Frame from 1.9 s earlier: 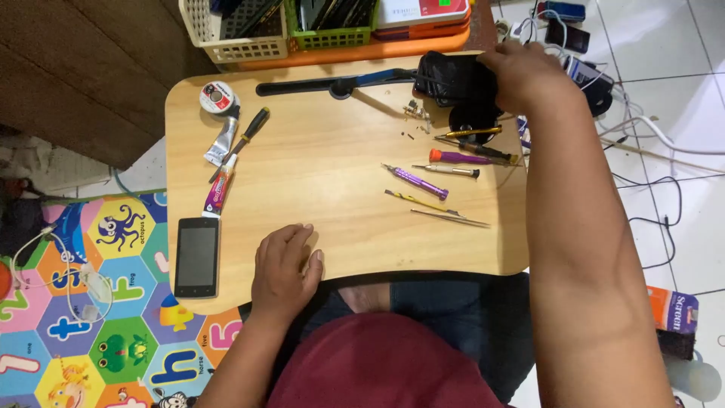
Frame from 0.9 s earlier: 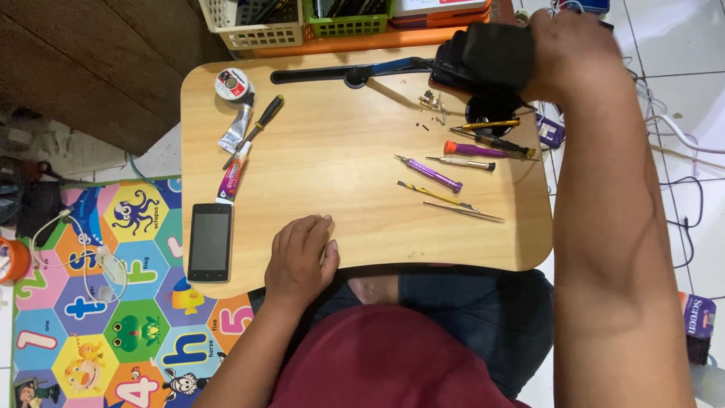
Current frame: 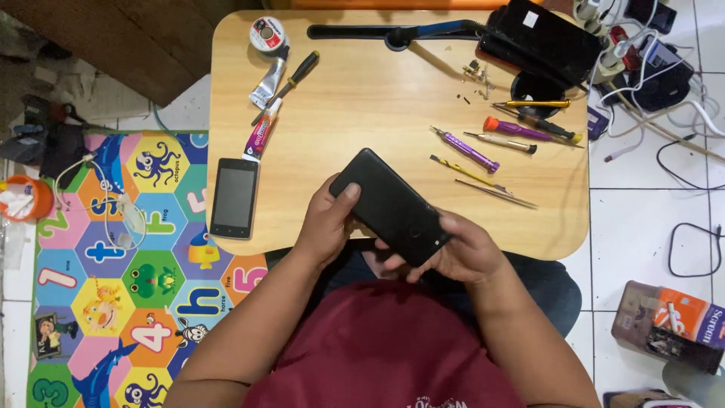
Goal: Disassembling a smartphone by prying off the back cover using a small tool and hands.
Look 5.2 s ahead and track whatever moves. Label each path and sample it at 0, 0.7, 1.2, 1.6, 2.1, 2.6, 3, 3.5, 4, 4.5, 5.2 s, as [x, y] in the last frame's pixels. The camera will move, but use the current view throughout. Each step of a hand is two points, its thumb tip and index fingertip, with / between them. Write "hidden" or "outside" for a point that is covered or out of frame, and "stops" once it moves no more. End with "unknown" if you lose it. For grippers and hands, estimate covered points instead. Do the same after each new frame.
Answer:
black smartphone: [391, 206] [431, 221] [425, 223] [428, 214] [424, 223] [423, 220] [424, 220] [423, 215] [429, 216] [456, 226] [417, 228]
left hand: [356, 188]/[364, 176] [380, 254]/[396, 237] [405, 271]/[399, 231] [386, 239]/[393, 225] [396, 267]/[398, 221] [398, 269]/[395, 219] [396, 265]/[392, 216] [384, 251]/[391, 219] [387, 245]/[391, 211] [428, 266]/[421, 230] [412, 255]/[403, 201]
right hand: [443, 220]/[398, 216] [464, 218]/[462, 189] [464, 221]/[452, 165] [461, 201]/[448, 185] [472, 223]/[458, 166] [463, 240]/[464, 162] [457, 238]/[463, 165] [450, 231]/[461, 171] [478, 209]/[461, 168] [501, 212]/[462, 162] [411, 265]/[425, 183]

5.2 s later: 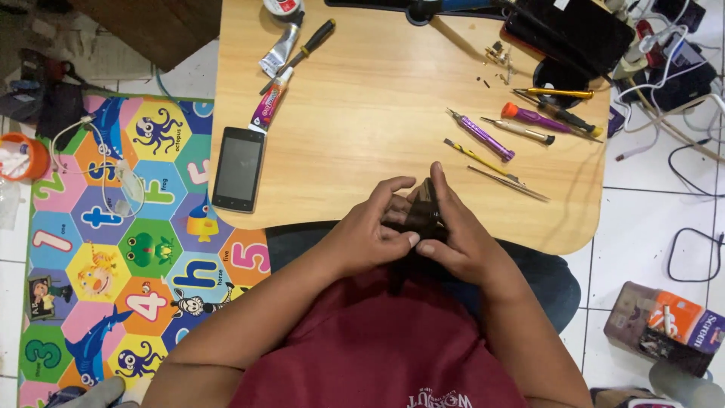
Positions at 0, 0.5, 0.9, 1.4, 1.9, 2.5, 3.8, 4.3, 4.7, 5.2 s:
black smartphone: [425, 213] [413, 214] [405, 227] [408, 225] [407, 227] [397, 231] [366, 192] [364, 179] [367, 171] [354, 168]
left hand: [418, 241]/[412, 184] [401, 238]/[416, 174] [401, 222]/[399, 171] [401, 224]/[391, 172] [399, 229]/[394, 174] [383, 211]/[396, 176] [334, 180]/[329, 145] [332, 176]/[317, 148] [335, 169]/[318, 145] [321, 166]/[308, 144]
right hand: [417, 251]/[437, 167] [407, 245]/[424, 172] [385, 272]/[409, 191] [407, 259]/[406, 199] [400, 264]/[408, 200] [390, 273]/[406, 205] [481, 204]/[476, 189] [488, 165]/[489, 163] [485, 196]/[479, 187] [503, 188]/[502, 185]

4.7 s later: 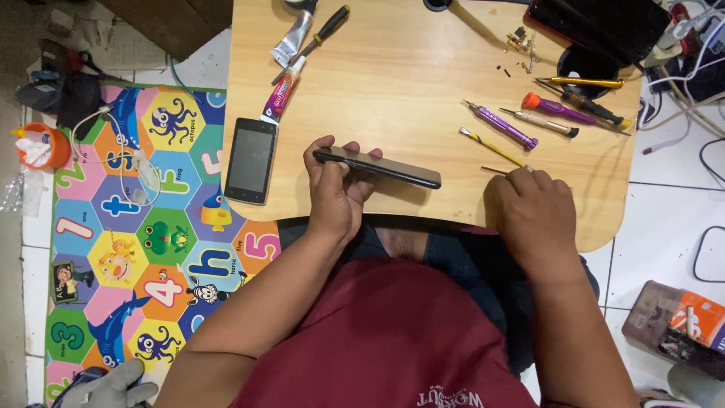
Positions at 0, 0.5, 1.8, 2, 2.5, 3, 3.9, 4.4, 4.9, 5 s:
black smartphone: [378, 168] [366, 164] [382, 169] [389, 171] [403, 179] [406, 180] [416, 179] stops
yellow-handled blade tool: [497, 151] [497, 151] [497, 157] [458, 199] [407, 201] [409, 203] [418, 200] [433, 207] stops
left hand: [346, 166]/[329, 140] [332, 162]/[319, 139] [356, 177]/[330, 155] [361, 179]/[335, 166] [380, 192]/[350, 179] [373, 182]/[352, 180] [380, 182]/[368, 185] [394, 198]/[370, 193] [404, 209]/[370, 178] [404, 207]/[370, 176]
right hand: [501, 195]/[495, 185] [520, 186]/[520, 183] [495, 170]/[505, 167] [465, 209]/[455, 188] [433, 210]/[409, 194] [432, 217]/[415, 200] [443, 213]/[419, 194] [454, 226]/[431, 198] [450, 237]/[449, 197] [455, 239]/[449, 197]

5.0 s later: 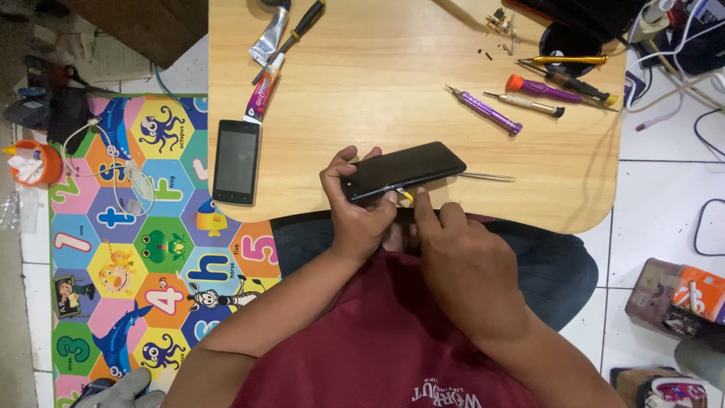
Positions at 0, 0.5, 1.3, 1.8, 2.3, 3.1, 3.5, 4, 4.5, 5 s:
black smartphone: [403, 171] [408, 165] [421, 155] [423, 153] [421, 154] [411, 161] [399, 164] [394, 157] [398, 150] [398, 145]
yellow-handled blade tool: [409, 197] [417, 188] [425, 190] [429, 180] [431, 176] [436, 165] [428, 177] [422, 172] [425, 170] [427, 158]
left hand: [390, 199]/[353, 170] [395, 191]/[360, 173] [411, 200]/[401, 141] [417, 196]/[400, 146] [415, 196]/[396, 144] [394, 205]/[388, 149] [379, 209]/[385, 151] [392, 191]/[384, 143] [404, 168]/[394, 138] [402, 170]/[393, 136]
right hand: [440, 227]/[430, 185] [445, 216]/[434, 174] [441, 200]/[430, 178] [447, 192]/[432, 161] [457, 195]/[436, 164] [460, 191]/[446, 157] [448, 195]/[435, 156] [448, 197]/[431, 153] [432, 184]/[439, 154] [440, 182]/[440, 175]

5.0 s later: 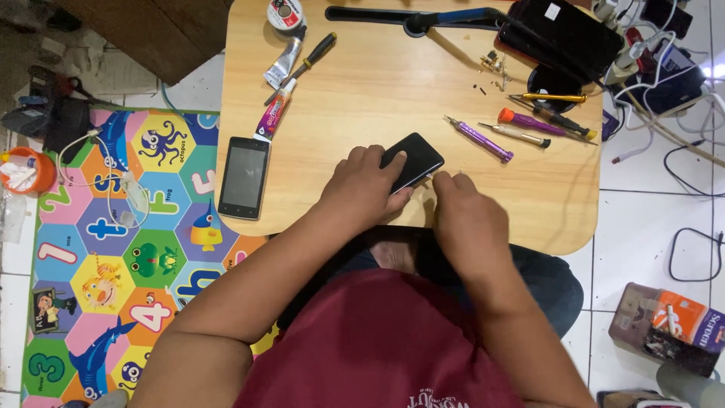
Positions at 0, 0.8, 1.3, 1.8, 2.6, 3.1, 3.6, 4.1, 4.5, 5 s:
black smartphone: [404, 164] [409, 159] [411, 159] [409, 162] [416, 166] [416, 161] [416, 159] stops
yellow-handled blade tool: [431, 178] [429, 172] [440, 167] [442, 172] [446, 179] [496, 166] [513, 190] stops
thin metal pry tool: [497, 187] [497, 187] [497, 187] [497, 187] [497, 187] [497, 187] [477, 199] [475, 202] [540, 236] [494, 218]
left hand: [408, 187]/[399, 156] [405, 175]/[398, 155] [406, 179]/[399, 154] [408, 182]/[399, 154] [409, 188]/[405, 163] [408, 178]/[406, 159] [406, 172]/[406, 159] stops
right hand: [442, 200]/[442, 194] [453, 194]/[442, 185] [451, 183]/[446, 166] [461, 189]/[446, 174] [474, 207]/[458, 184] [504, 181]/[509, 181] [465, 231]/[465, 209] [463, 224]/[471, 210] [475, 207]/[475, 204] [443, 200]/[443, 200]

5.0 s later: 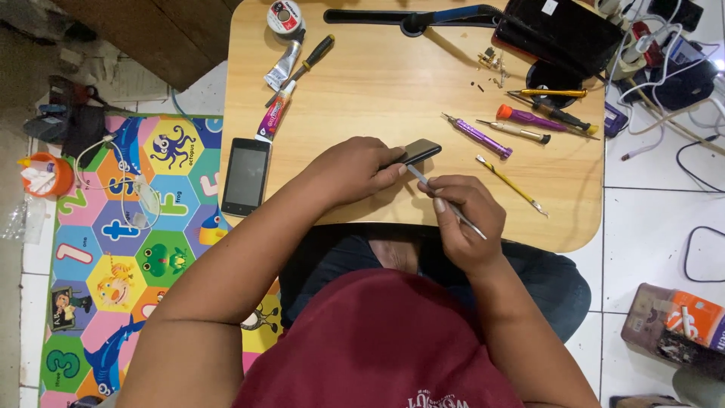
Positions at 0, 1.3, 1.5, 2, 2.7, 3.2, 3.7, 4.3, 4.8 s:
black smartphone: [410, 153] [380, 162] [381, 162] [381, 160] [386, 166] [390, 171] [397, 165] [402, 166] [406, 176]
thin metal pry tool: [447, 203] [398, 212] [396, 212] [389, 214] [376, 188] [429, 210] [420, 218] [421, 213] [425, 217]
left hand: [399, 168]/[400, 153] [361, 187]/[366, 165] [359, 186]/[367, 163] [359, 180]/[366, 164] [361, 185]/[370, 168] [364, 191]/[375, 174] [379, 196]/[378, 177] [386, 185]/[384, 180] [380, 185]/[379, 185]
right hand: [436, 196]/[436, 197] [381, 208]/[381, 207] [378, 206]/[378, 207] [372, 208]/[371, 207] [374, 202]/[374, 198] [414, 204]/[416, 201] [404, 205]/[399, 198] [402, 200]/[394, 198] [410, 202]/[403, 196]

